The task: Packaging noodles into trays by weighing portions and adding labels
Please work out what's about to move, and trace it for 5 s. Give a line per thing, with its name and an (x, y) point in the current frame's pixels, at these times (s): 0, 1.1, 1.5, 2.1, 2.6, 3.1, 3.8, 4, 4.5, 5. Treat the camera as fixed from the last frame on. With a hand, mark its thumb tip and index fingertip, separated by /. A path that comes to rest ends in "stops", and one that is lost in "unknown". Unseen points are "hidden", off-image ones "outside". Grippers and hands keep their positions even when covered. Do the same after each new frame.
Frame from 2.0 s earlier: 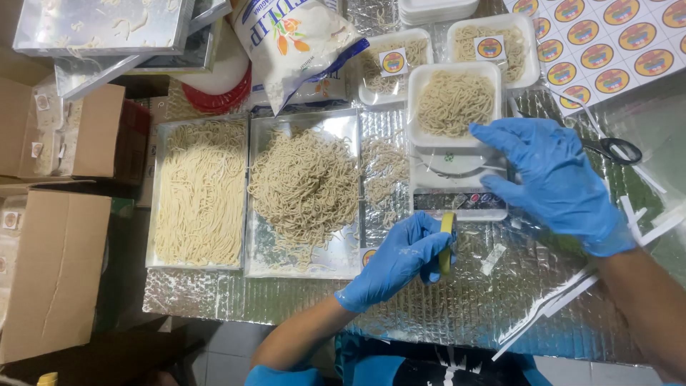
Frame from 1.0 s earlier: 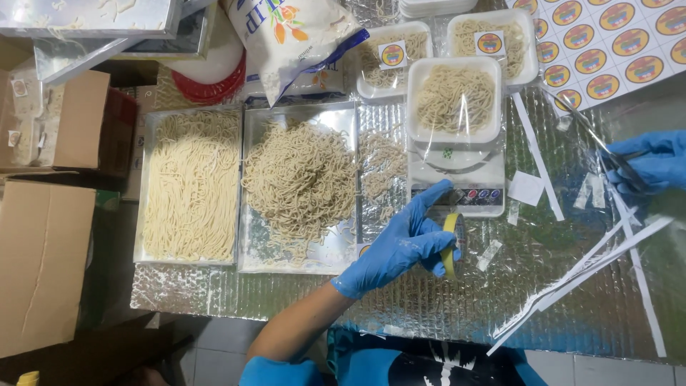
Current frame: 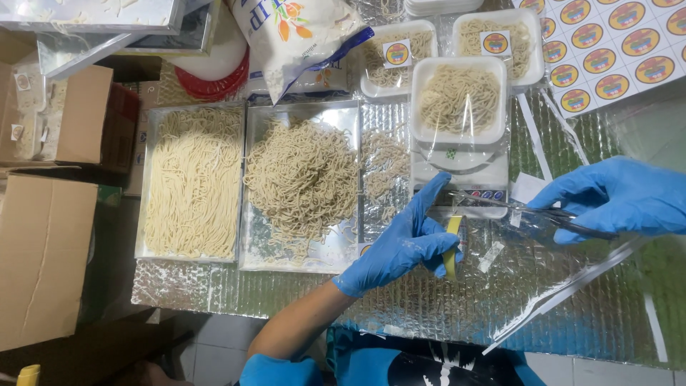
white foam tray of noodles in clear wrap: (459, 101) (459, 101) (459, 101) (466, 103) (467, 101) (476, 110) (473, 105) stops
roll of clear tape: (452, 248) (466, 265) (468, 276) stops
black-handled scissors: (541, 216) (600, 188) (643, 183) stops
left hand: (454, 240)/(448, 175) (464, 298)/(486, 247) (453, 214)/(443, 184) (424, 135)/(422, 153) (432, 140)/(428, 155) (416, 117)/(425, 137) (410, 108)/(416, 110) (415, 99)/(416, 113) (425, 107)/(423, 123) (423, 110)/(418, 106)
right hand: (560, 245)/(533, 210) (604, 220)/(607, 167) (544, 178)/(537, 153) (496, 146)/(500, 161) (499, 143)/(492, 159) (538, 117)/(515, 121) (543, 86)/(525, 103) (548, 84)/(540, 113) (531, 96)/(520, 100) (530, 93)/(534, 91)

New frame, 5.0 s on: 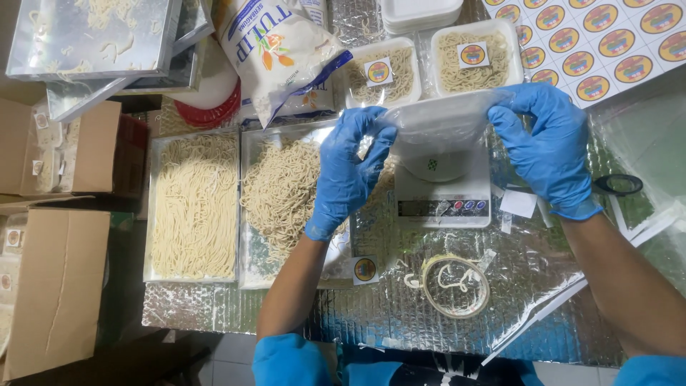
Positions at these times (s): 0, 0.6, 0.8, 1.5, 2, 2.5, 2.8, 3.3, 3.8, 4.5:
white foam tray of noodles in clear wrap: (439, 118) (437, 121) (437, 124) (437, 128) (442, 136) (438, 160) (436, 157) (435, 121) (431, 147) (426, 163)
sheet of round orange labels: (590, 41) (590, 41) (590, 41) (590, 41) (590, 41) (590, 41) (590, 41) (590, 41) (590, 41) (625, 17)
left hand: (392, 130)/(387, 126) (382, 133)/(375, 111) (368, 144)/(417, 110) (368, 151)/(425, 123) (374, 150)/(423, 122) (399, 171)/(397, 184) (383, 189)/(389, 164) (384, 190)/(384, 157) (391, 192)/(384, 159) (399, 188)/(394, 162)
right hand: (497, 105)/(500, 103) (493, 107)/(506, 92) (474, 110)/(473, 106) (450, 118)/(470, 114) (443, 153)/(473, 117) (504, 165)/(504, 155) (482, 177)/(487, 169) (479, 143)/(495, 137) (493, 150)/(492, 150) (677, 51)/(672, 49)

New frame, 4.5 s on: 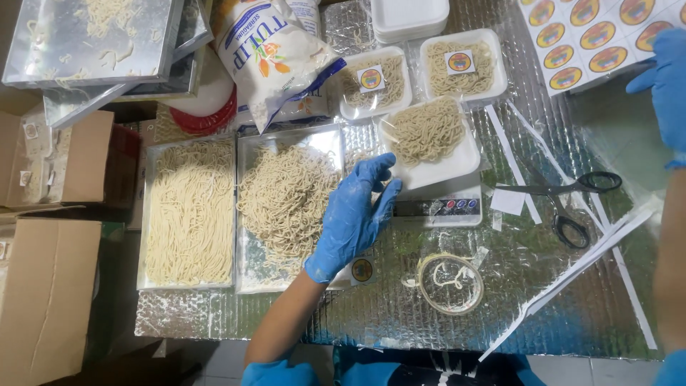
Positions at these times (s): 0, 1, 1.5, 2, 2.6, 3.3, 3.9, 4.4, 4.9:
black-handled scissors: (557, 193) (555, 192) (556, 188) (560, 192) (611, 185) (476, 146) (484, 144) (480, 141) (479, 141)
sheet of round orange labels: (600, 27) (402, 46) (411, 55) (417, 57) (404, 53) (402, 40) stops
left hand: (397, 184)/(391, 159) (350, 105)/(351, 89) (354, 104)/(355, 78) (360, 106)/(363, 84) (346, 99)/(341, 68) (341, 97)/(341, 79) (349, 100)/(347, 77) stops
right hand: (648, 57)/(644, 56) (568, 235)/(569, 196) (574, 225)/(575, 184) (593, 224)/(582, 182) (620, 236)/(599, 184) (457, 195)/(456, 156) (461, 195)/(464, 157) (461, 186)/(468, 159) (458, 179)/(470, 160)

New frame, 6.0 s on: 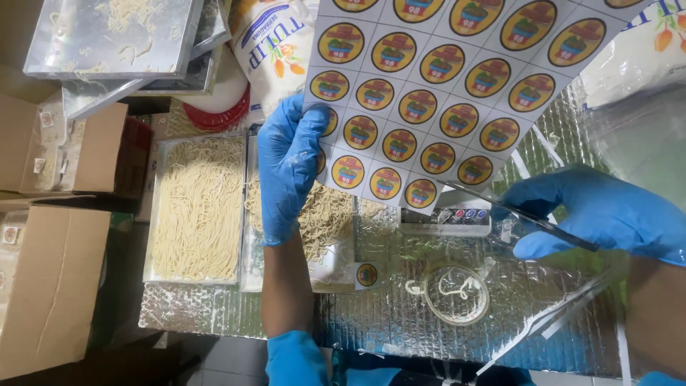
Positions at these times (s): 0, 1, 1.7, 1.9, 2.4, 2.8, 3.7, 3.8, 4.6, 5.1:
white foam tray of noodles in clear wrap: (438, 171) (438, 171) (438, 171) (438, 171) (438, 171) (438, 171) (438, 171) (438, 171) (438, 171) (455, 149)
black-handled scissors: (517, 213) (504, 216) (503, 215) (504, 215) (504, 214) (503, 213) (503, 213) (503, 214) (658, 120) (643, 131)
sheet of round orange labels: (445, 70) (458, 78) (457, 76) (458, 78) (458, 75) (457, 75) (456, 74) (456, 75) (473, 61) (587, 105)
small square label with orange logo: (420, 194) (428, 202) (427, 202) (427, 203) (428, 201) (426, 201) (428, 199) (428, 199) (402, 233) (402, 233)
left hand: (319, 109)/(325, 116) (334, 112)/(341, 120) (333, 113)/(340, 119) (333, 112)/(340, 120) (332, 113)/(338, 121) (332, 112)/(339, 119) (333, 112)/(341, 119) (332, 113)/(341, 118) (409, 118)/(411, 102) (450, 214)/(452, 101)
right hand: (517, 258)/(497, 211) (509, 255)/(492, 227) (506, 250)/(490, 225) (506, 253)/(492, 228) (505, 250)/(495, 230) (504, 250)/(498, 233) (502, 249)/(500, 235) (501, 251)/(503, 238) (645, 122)/(624, 126) (635, 158)/(662, 149)

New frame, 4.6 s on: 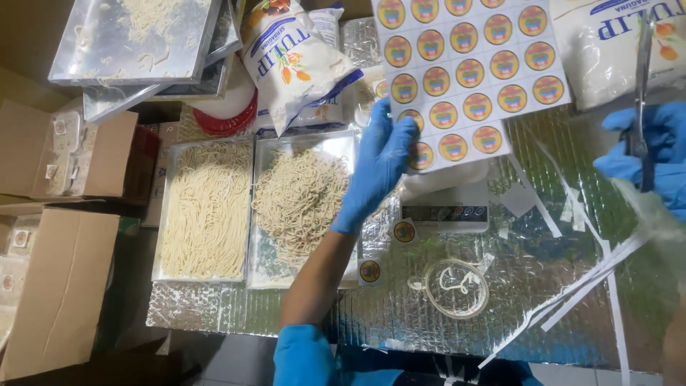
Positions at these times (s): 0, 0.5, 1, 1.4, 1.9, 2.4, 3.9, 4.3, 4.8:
white foam tray of noodles in clear wrap: (439, 177) (455, 148) (461, 147) (450, 146) (435, 150) stops
roll of clear tape: (456, 288) (456, 288) (456, 288) (456, 288) (456, 288) (456, 288) (456, 288) (472, 280) (451, 110)
black-handled scissors: (641, 118) (630, 132) (623, 132) (610, 135) (591, 136) stops
sheet of round orange labels: (469, 66) (571, 95) stops
small square label with orange logo: (404, 232) (404, 232) (404, 232) (404, 232) (404, 232) (405, 227) (437, 152) stops
left hand: (410, 116)/(412, 103) (450, 211)/(450, 103) (431, 183)/(467, 114) (444, 193)/(443, 99) (400, 211)/(374, 213) (403, 231)/(380, 238) (435, 242)/(425, 215) (453, 293)/(446, 291) (442, 152)/(441, 144)
right hand: (633, 123)/(613, 128) (626, 160)/(652, 150) (621, 162)/(647, 156) (617, 167)/(635, 160) (603, 157)/(612, 147) (502, 191)/(503, 181) (450, 173)/(446, 128) (503, 142)/(500, 119) (490, 113)/(478, 84)

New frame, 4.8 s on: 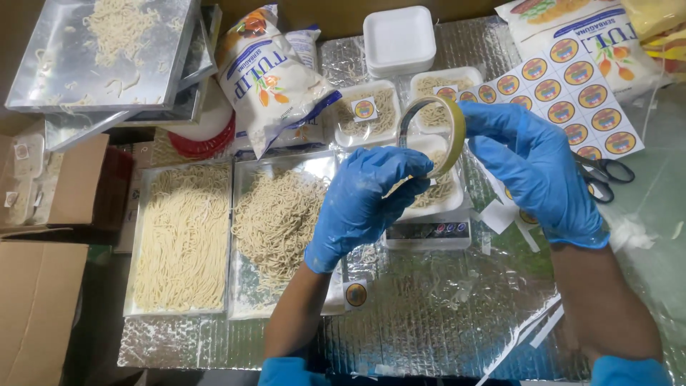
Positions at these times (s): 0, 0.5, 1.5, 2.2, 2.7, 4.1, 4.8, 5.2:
white foam tray of noodles in clear wrap: (431, 182) (431, 182) (431, 182) (431, 182) (424, 161) (422, 174) stops
roll of clear tape: (431, 137) (422, 147) (364, 185) hidden hidden (380, 197) stops
black-handled scissors: (592, 172) (592, 172) (592, 172) (592, 172) (592, 172) (576, 162) (578, 165) (585, 171)
left hand: (425, 180)/(424, 172) (415, 185)/(417, 179) (374, 183)/(367, 176) (391, 172)/(380, 184) (398, 189)/(384, 181) (387, 193)/(374, 186) (391, 189)/(380, 192) (393, 194)/(383, 189)
right hand: (469, 140)/(455, 112) (463, 141)/(464, 122) (456, 159)/(457, 161) (449, 164)/(471, 151) (404, 207)/(397, 185) (598, 200)/(608, 168) (596, 195)/(593, 163) (597, 182)/(578, 176)

